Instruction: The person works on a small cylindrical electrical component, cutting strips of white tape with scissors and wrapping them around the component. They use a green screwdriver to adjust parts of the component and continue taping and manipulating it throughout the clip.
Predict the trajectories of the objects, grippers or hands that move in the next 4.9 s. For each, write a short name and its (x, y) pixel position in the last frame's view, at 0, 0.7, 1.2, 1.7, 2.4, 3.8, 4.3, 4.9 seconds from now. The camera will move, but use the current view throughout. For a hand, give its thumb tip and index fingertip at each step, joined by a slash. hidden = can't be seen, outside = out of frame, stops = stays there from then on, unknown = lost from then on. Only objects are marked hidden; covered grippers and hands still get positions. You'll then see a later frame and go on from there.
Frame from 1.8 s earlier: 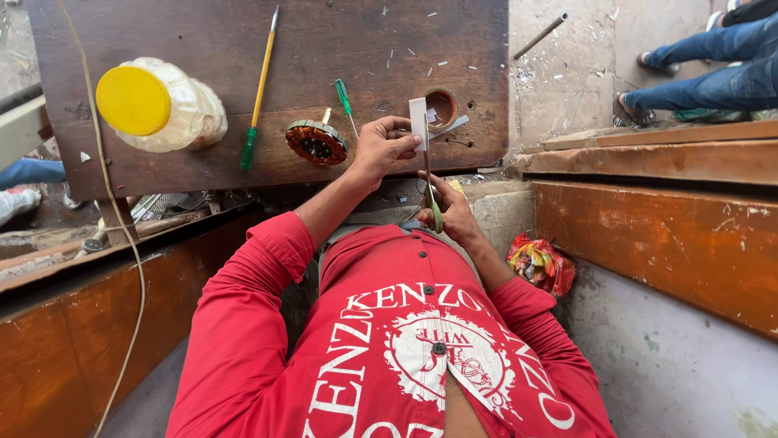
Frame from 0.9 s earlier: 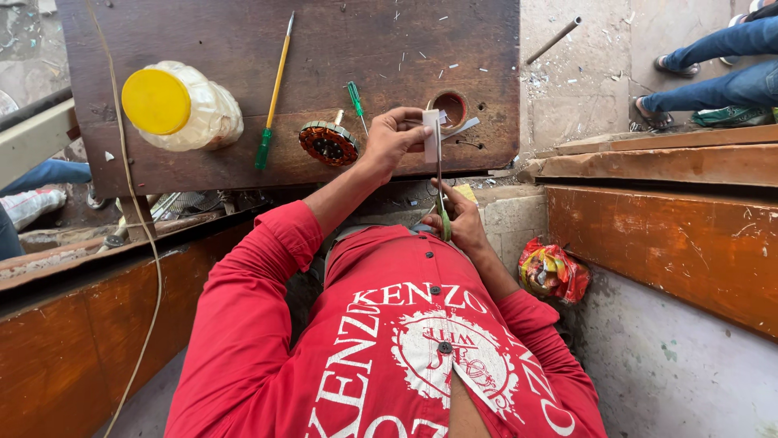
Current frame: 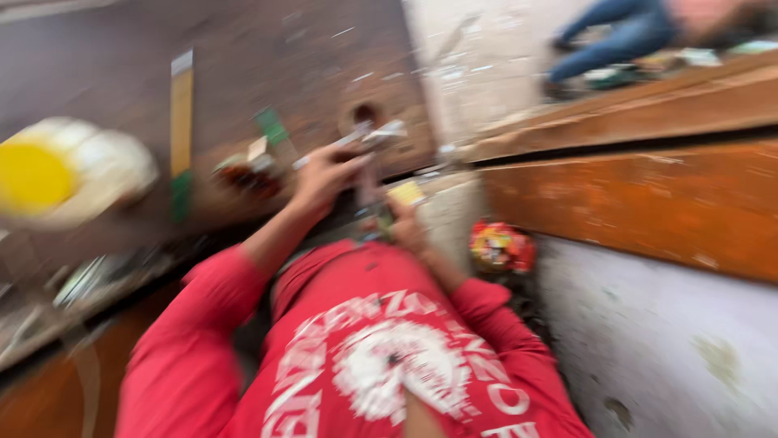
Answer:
green-handled scissors: (378, 204) (368, 195) (371, 189) (373, 189) (391, 170) (382, 201) (383, 202) (411, 176)
short white tape strip: (366, 180) hidden hidden (363, 182) (362, 174) (357, 140) (363, 153) (386, 178)
left hand: (360, 163)/(363, 155) (348, 218)/(353, 186) (353, 217)/(354, 210) (355, 187)/(354, 182) (358, 168)/(362, 166) (354, 140)/(352, 122) (357, 141)/(354, 120) (382, 175)/(387, 162)
right hand: (359, 228)/(367, 186) (357, 221)/(358, 181) (360, 216)/(361, 180) (359, 214)/(362, 184) (370, 198)/(379, 167) (365, 233)/(373, 182) (366, 234)/(372, 184) (386, 196)/(400, 159)

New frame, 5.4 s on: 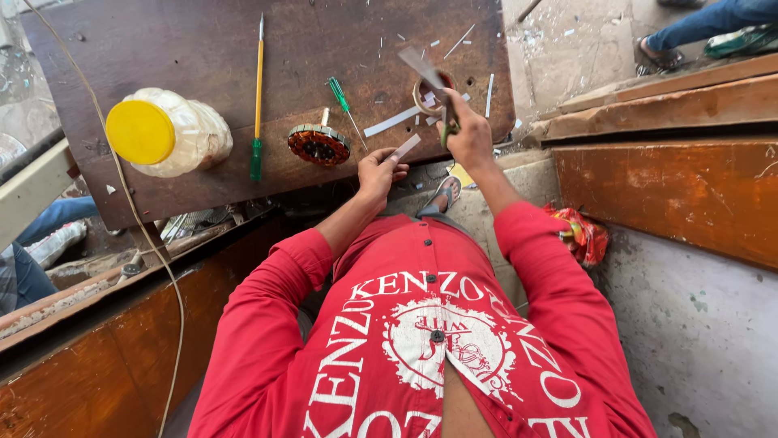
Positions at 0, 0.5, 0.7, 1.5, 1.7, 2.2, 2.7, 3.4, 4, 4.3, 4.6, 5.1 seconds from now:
green-handled scissors: (442, 100) (417, 100) (411, 107) (417, 173) (422, 172) (422, 174) (420, 174) (411, 158) (387, 129) stops
short white tape strip: (405, 148) (407, 138) (408, 132) (411, 138) (415, 139) (414, 138) (407, 136) hidden hidden hidden hidden hidden
left hand: (398, 157)/(400, 151) (397, 141)/(396, 136) (398, 136)/(398, 130) (401, 143)/(401, 135) (403, 143)/(402, 135) (402, 142)/(402, 134) (401, 146)/(404, 138) (396, 145)/(400, 136) (393, 164)/(391, 148) (389, 162)/(386, 153) (389, 164)/(381, 151) (386, 166)/(373, 149)
right hand: (440, 126)/(448, 91) (432, 121)/(430, 92) (426, 131)/(426, 100) (412, 196)/(408, 181) (414, 195)/(409, 179) (410, 199)/(409, 179) (404, 210)/(421, 172) (405, 191)/(424, 150) (402, 162)/(397, 157) stops

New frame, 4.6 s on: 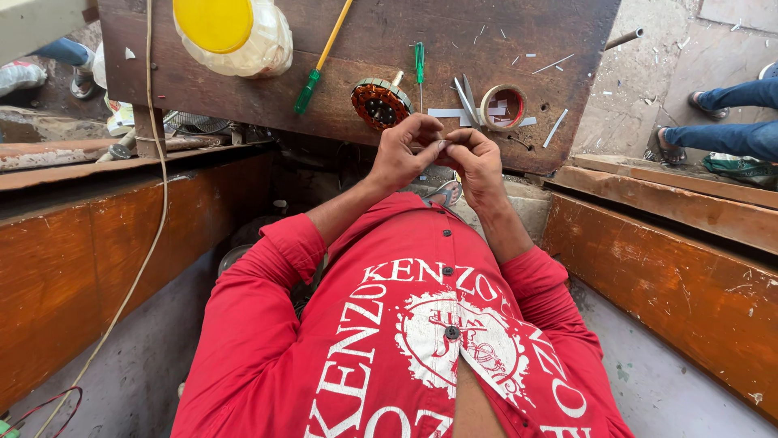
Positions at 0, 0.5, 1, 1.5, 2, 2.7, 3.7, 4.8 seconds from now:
round copper-wound motor stator: (381, 103) (381, 103) (381, 103) (381, 103) (392, 101) (404, 106) stops
small green screwdriver: (419, 77) (419, 77) (419, 77) (419, 77) (419, 77) (419, 77) (440, 61) (437, 115)
left hand: (441, 144)/(438, 127) (442, 146)/(436, 123) (446, 154)/(442, 125) (443, 159)/(434, 123) (385, 106)/(374, 75) (406, 109)/(402, 90) (409, 108)/(404, 91) (413, 109)/(410, 87)
right hand: (452, 145)/(450, 137) (457, 150)/(452, 141) (461, 150)/(457, 144) (453, 159)/(450, 144) (473, 124)/(471, 123) (443, 99)/(454, 97) (415, 86)/(425, 72) (411, 95)/(418, 96)

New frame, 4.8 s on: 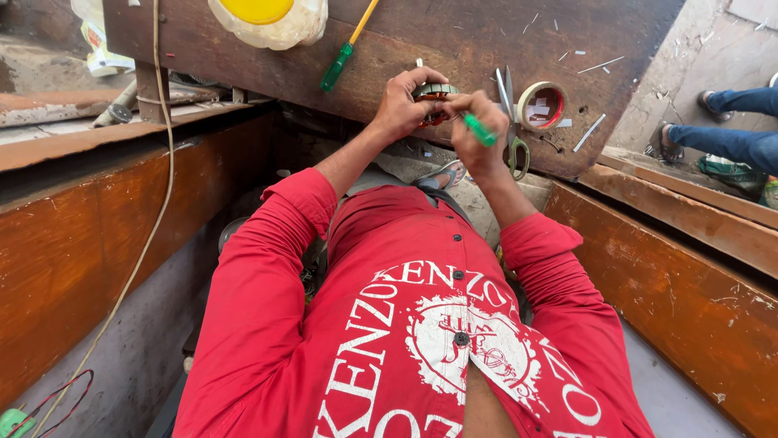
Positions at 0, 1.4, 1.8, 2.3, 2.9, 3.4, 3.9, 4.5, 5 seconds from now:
small green screwdriver: (474, 124) (479, 71) stops
right hand: (450, 99)/(458, 102) (466, 116)/(466, 108) (462, 109)/(461, 98) (457, 114)/(454, 103) (454, 113)/(452, 102) (451, 109)/(451, 100) (458, 112)/(456, 99) (457, 114)/(455, 105) (456, 119)/(454, 106)

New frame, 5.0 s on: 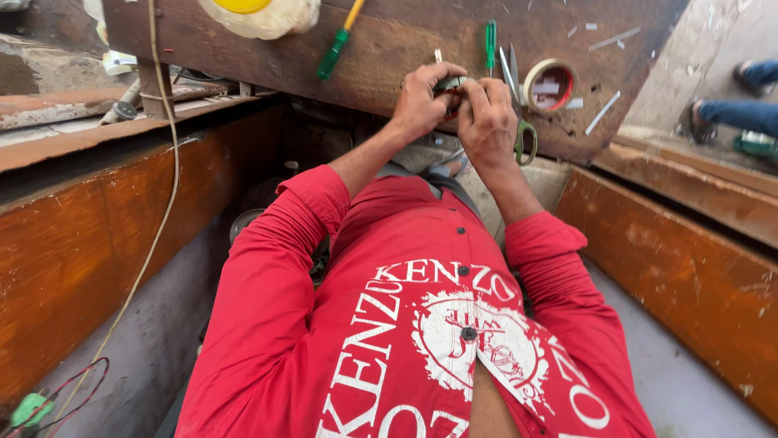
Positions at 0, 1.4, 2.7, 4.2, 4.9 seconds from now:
round copper-wound motor stator: (451, 94) (453, 102) (446, 108) (455, 108) (448, 74)
small green screwdriver: (490, 51) (490, 51) (490, 51) (490, 51) (543, 32)
left hand: (456, 97)/(460, 74) (455, 100)/(461, 76) (448, 128)/(449, 104) (453, 118)/(454, 98) (443, 67)/(444, 55)
right hand: (466, 101)/(464, 88) (472, 105)/(464, 93) (458, 125)/(465, 101) (461, 117)/(469, 95) (502, 48)/(512, 39)

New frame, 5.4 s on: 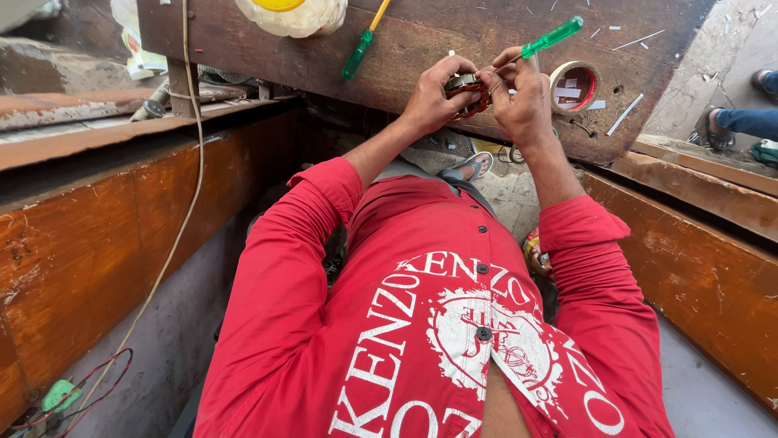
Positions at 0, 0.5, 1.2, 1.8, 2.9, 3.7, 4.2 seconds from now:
round copper-wound motor stator: (467, 95) (456, 89) (469, 89) (484, 87) (514, 71) (502, 79) (502, 77)
small green screwdriver: (529, 51) (518, 42) (545, 63) (571, 47) (505, 42) stops
left hand: (474, 95)/(473, 74) (477, 94)/(475, 73) (466, 102)/(476, 77) (463, 98)/(473, 75) (452, 77)/(444, 38) (460, 82)/(455, 37) (463, 103)/(474, 78)
right hand: (487, 71)/(499, 61) (486, 72)/(493, 69) (493, 80)/(506, 72) (521, 75)/(526, 66) (578, 86)/(583, 78) (585, 85)/(588, 72) (494, 140)/(511, 118)

